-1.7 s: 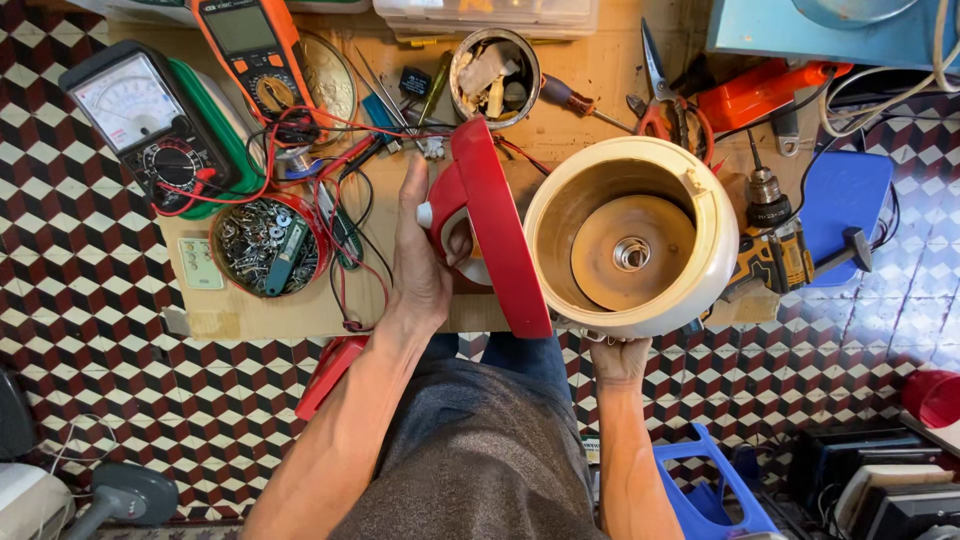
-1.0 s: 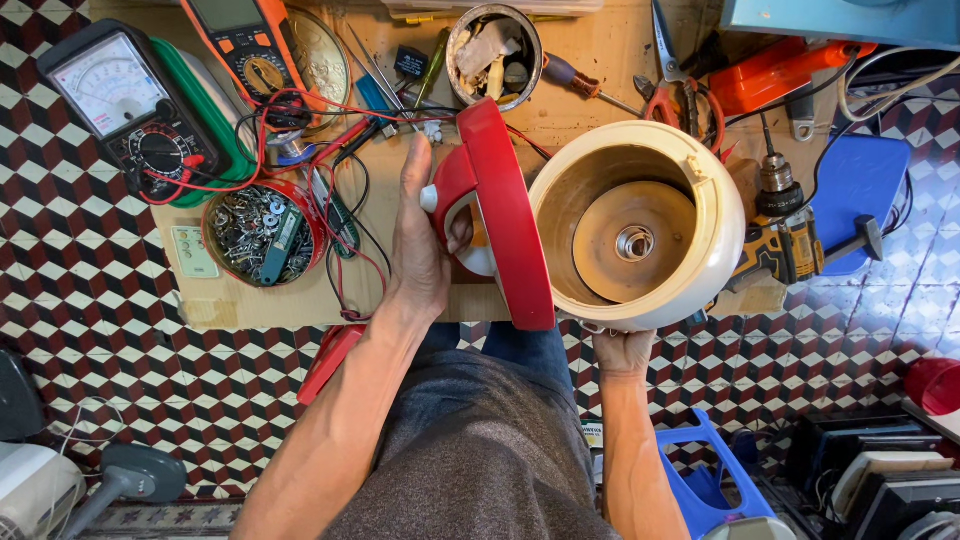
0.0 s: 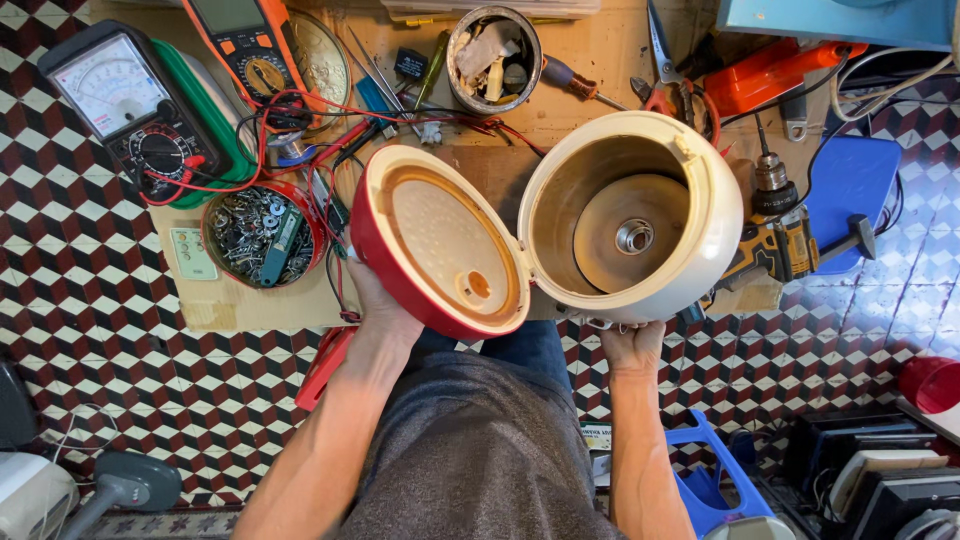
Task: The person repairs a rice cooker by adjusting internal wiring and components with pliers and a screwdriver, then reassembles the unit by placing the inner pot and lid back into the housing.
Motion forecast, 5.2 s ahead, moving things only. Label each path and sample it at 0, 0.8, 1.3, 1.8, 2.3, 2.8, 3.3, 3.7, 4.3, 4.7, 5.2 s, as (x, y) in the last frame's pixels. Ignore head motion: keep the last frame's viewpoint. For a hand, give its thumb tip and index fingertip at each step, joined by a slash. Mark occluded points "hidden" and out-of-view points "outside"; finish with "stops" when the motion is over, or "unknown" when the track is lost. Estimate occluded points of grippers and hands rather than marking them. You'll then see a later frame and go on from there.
white rice cooker with red lid: (600, 225) (575, 229) (566, 225) (561, 238) (562, 247) (551, 239) (554, 215) (588, 249) (621, 210) (611, 206) (609, 211)
left hand: (358, 217)/(407, 197) (458, 216)/(434, 151) (598, 125)/(619, 89) (540, 143)/(602, 96) (498, 179)/(469, 176) (481, 224)/(454, 211) (475, 225)/(451, 237) (481, 223)/(457, 236) (490, 232)/(488, 237) (508, 261)/(484, 238) (508, 280)/(493, 262)
right hand: (647, 301)/(644, 303) (637, 288)/(640, 300) (626, 285)/(626, 287) (676, 259)/(668, 264) (668, 192)/(649, 190) (640, 158)/(631, 162) (611, 460)/(652, 397) (688, 424)/(709, 412) (900, 280)/(872, 231) (896, 202)/(846, 177) (919, 146)/(835, 124)

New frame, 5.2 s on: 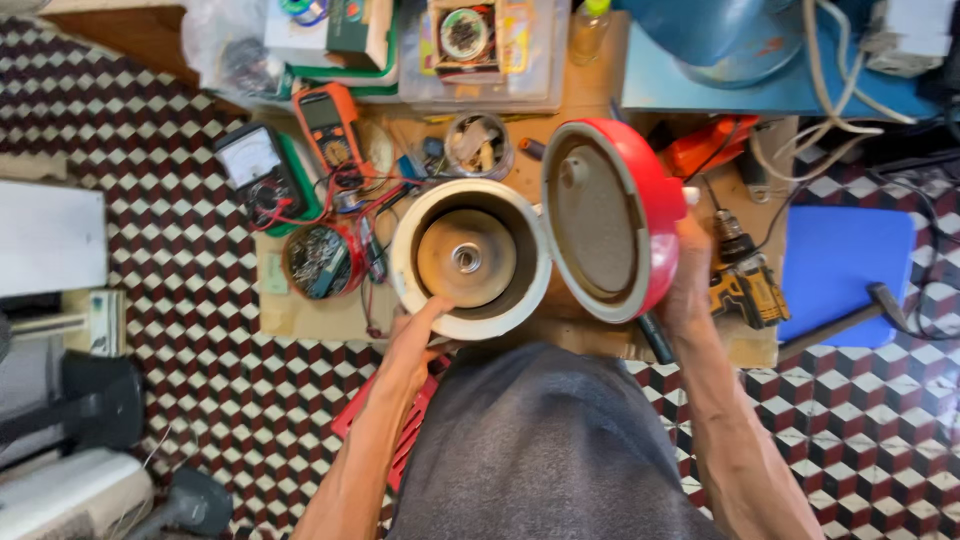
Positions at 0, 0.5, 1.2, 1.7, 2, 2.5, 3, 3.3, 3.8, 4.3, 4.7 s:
white rice cooker with red lid: (502, 252) (469, 257) (432, 254) (427, 262) (430, 254) (431, 251) (438, 239) (458, 224) (477, 236) (462, 231) (459, 208)
purple-handled screwdriver: (664, 299) (664, 299) (664, 299) (664, 299) (665, 286) (668, 264) (669, 264) (686, 299) (510, 309) (674, 272) (606, 245)
left hand: (444, 303)/(445, 299) (435, 313)/(426, 305) (413, 318)/(417, 323) (408, 322)/(417, 336) (408, 315)/(417, 326) (406, 314)/(415, 320) (416, 308)/(422, 308) (426, 287)/(435, 282) (440, 292)/(441, 286) (428, 292)/(432, 287) (423, 272)/(439, 272)
right hand: (678, 201)/(638, 195) (733, 265)/(728, 258) (604, 291)/(604, 273) (563, 204)/(568, 197) (648, 258)/(648, 264) (671, 283)/(680, 275) (670, 278)/(684, 268) (689, 317)/(701, 307) (532, 338)/(526, 317) (667, 284)/(682, 274) (557, 283)/(560, 269)

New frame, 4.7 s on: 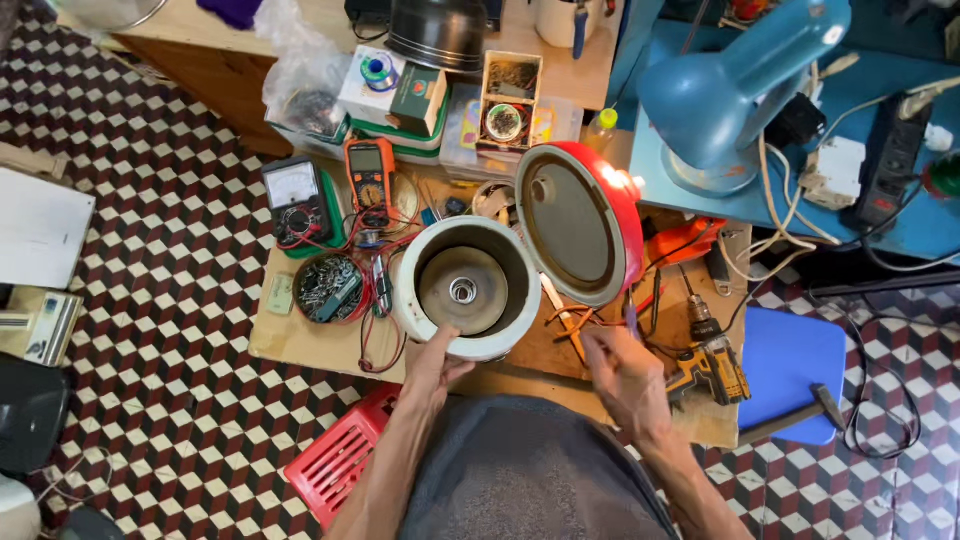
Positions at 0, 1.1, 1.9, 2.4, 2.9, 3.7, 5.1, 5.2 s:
white rice cooker with red lid: (490, 274) hidden (501, 269) (487, 285) (492, 285) (489, 313) (498, 303) (495, 303)
long red-handled screwdriver: hidden outside (642, 48) (472, 218) (489, 315) (484, 312) (477, 328) (478, 328)
right hand: (589, 340)/(590, 330) outside outside (499, 276)/(519, 241) (496, 356)/(513, 344) (496, 348)/(505, 340) (494, 354)/(493, 342) (494, 353)/(492, 339)

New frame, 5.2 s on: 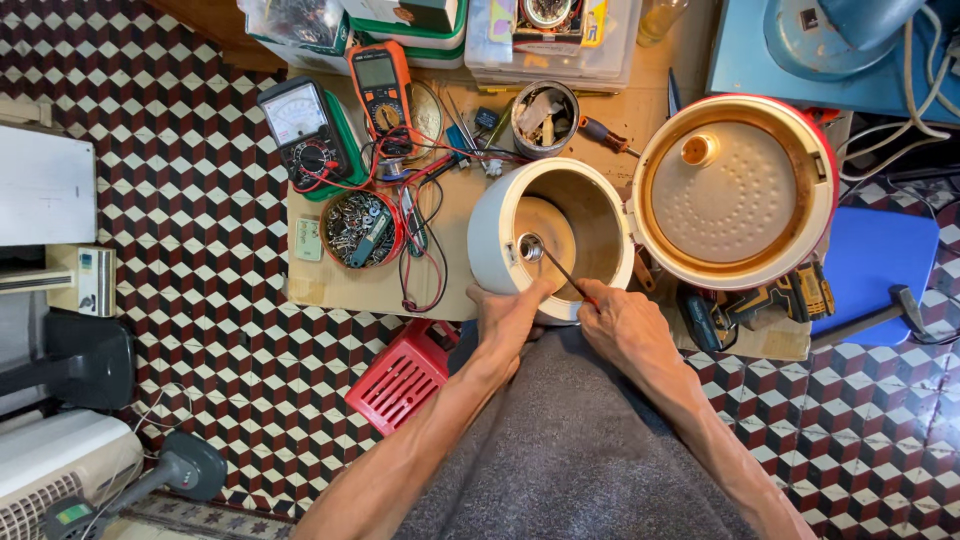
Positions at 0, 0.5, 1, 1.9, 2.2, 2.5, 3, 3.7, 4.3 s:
left hand: (548, 282)/(517, 285) (566, 286)/(500, 277) (565, 292)/(521, 274) stops
right hand: (589, 304)/(580, 282) (590, 305)/(583, 285) (591, 305)/(582, 289) (581, 306)/(577, 292) (580, 305)/(579, 285) (578, 306)/(577, 292) (581, 300)/(575, 292) (573, 301)/(572, 293) (567, 299)/(570, 294)

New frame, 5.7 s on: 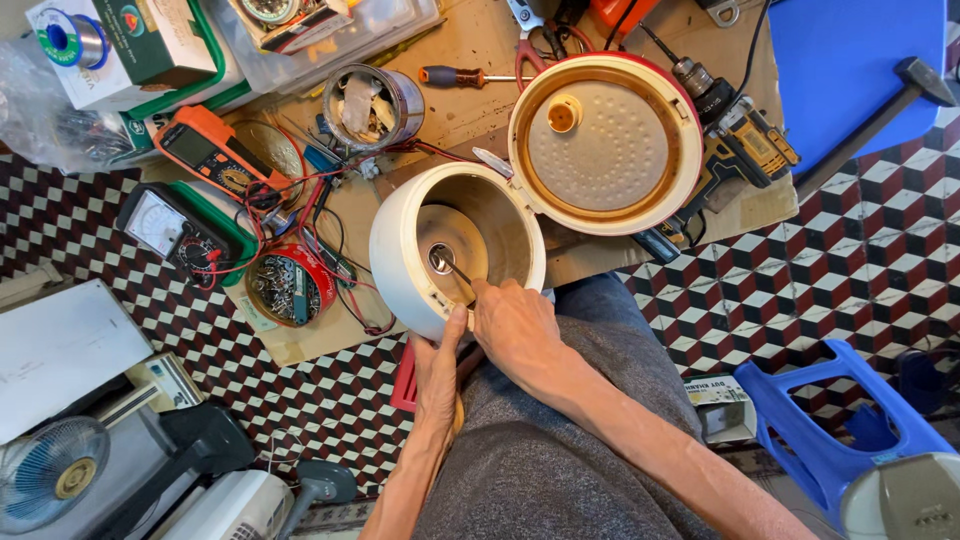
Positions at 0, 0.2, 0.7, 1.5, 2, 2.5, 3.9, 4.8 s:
white rice cooker with red lid: (483, 233) (486, 230) (472, 228) (496, 232) (495, 234) (498, 233) (486, 235) (498, 258)
long red-handled screwdriver: (465, 279) (472, 278) (493, 280) (518, 274) (516, 271) (516, 271) (490, 266) (495, 268)
left hand: (456, 313)/(437, 298) (457, 312)/(438, 300) (435, 310)/(427, 300) (474, 301)/(463, 302) (469, 306)/(468, 308) (475, 303)/(475, 310) (455, 300)/(457, 308) (445, 315)/(454, 308)
right hand: (480, 300)/(486, 293) (486, 307)/(491, 298) (511, 306)/(513, 296) (554, 285)/(542, 274) (549, 282)/(532, 268) (547, 283)/(530, 267) (517, 276)/(519, 276) (524, 283)/(520, 277)

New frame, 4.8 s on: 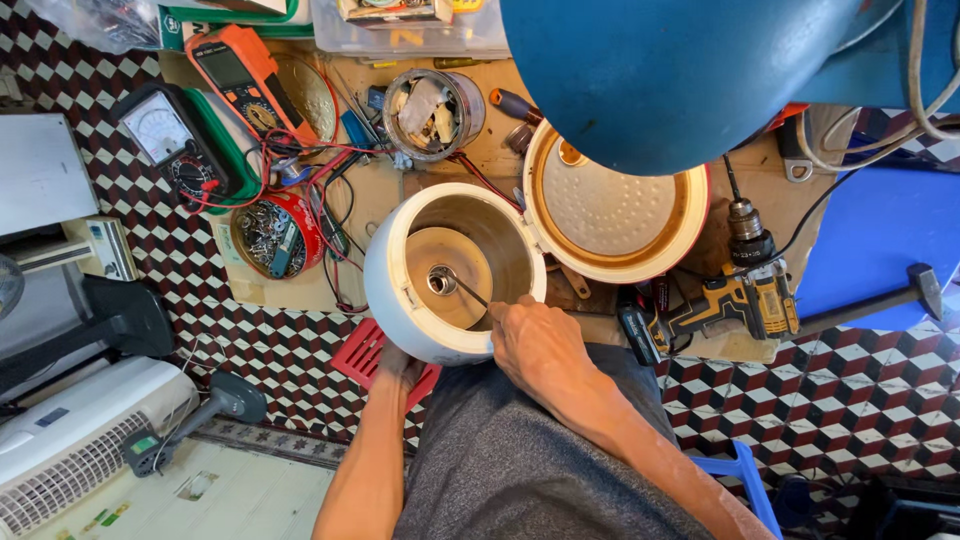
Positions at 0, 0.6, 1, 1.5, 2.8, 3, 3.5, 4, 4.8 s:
left hand: (410, 299)/(422, 294) (408, 275)/(419, 268) (410, 282)/(421, 274) (411, 279)/(421, 272) (410, 281)/(416, 274) (406, 278)/(415, 267) (378, 272)/(384, 266) (462, 341)/(364, 304) (452, 336)/(357, 294)
right hand: (500, 325)/(498, 313) (506, 328)/(500, 310) (506, 325)/(500, 310) (504, 323)/(499, 311) (508, 329)/(497, 311) (507, 326)/(498, 309) (506, 323)/(498, 307) (505, 316)/(496, 298) (506, 312)/(501, 294)

